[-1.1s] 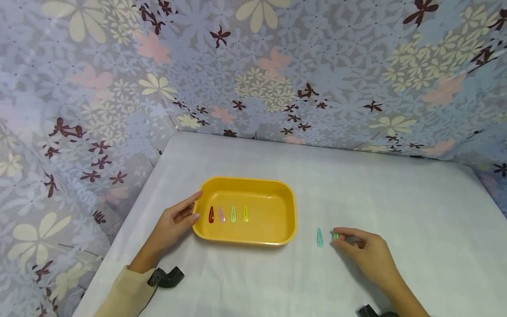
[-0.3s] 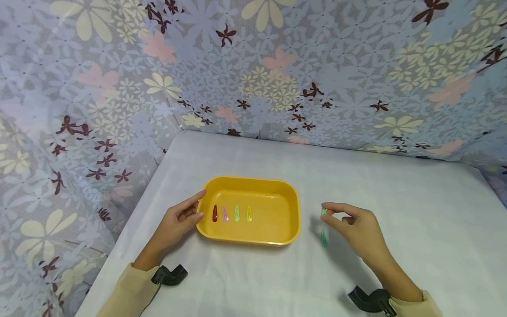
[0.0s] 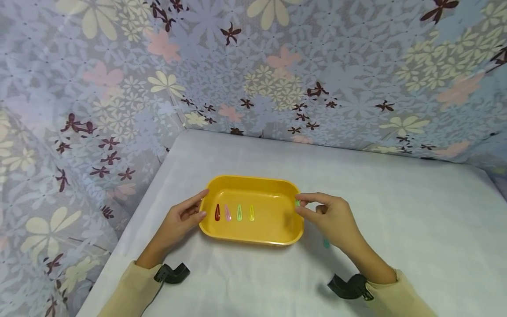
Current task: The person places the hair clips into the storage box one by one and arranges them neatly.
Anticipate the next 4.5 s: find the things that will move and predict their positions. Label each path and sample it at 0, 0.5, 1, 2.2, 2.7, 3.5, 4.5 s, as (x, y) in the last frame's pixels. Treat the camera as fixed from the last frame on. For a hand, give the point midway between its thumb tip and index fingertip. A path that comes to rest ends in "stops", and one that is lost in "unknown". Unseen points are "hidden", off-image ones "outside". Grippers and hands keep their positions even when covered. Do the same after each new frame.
green hair clip: (298, 204) (260, 208) hidden (261, 214) stops
right hand: (301, 204) (264, 209) (264, 213) (339, 222) (335, 234) (329, 238) (329, 236)

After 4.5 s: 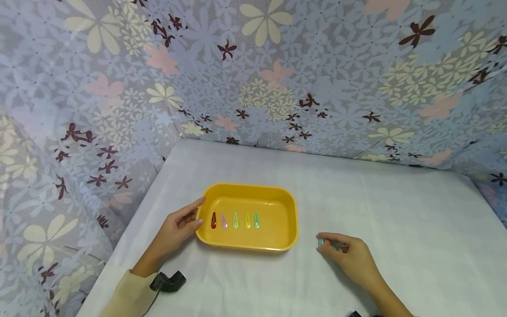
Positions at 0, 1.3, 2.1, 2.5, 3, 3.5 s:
turquoise blue hair clip: (321, 242) hidden (262, 218) (261, 219) hidden hidden
right hand: (323, 241) (268, 217) (269, 221) (272, 222) (267, 213) (273, 217)

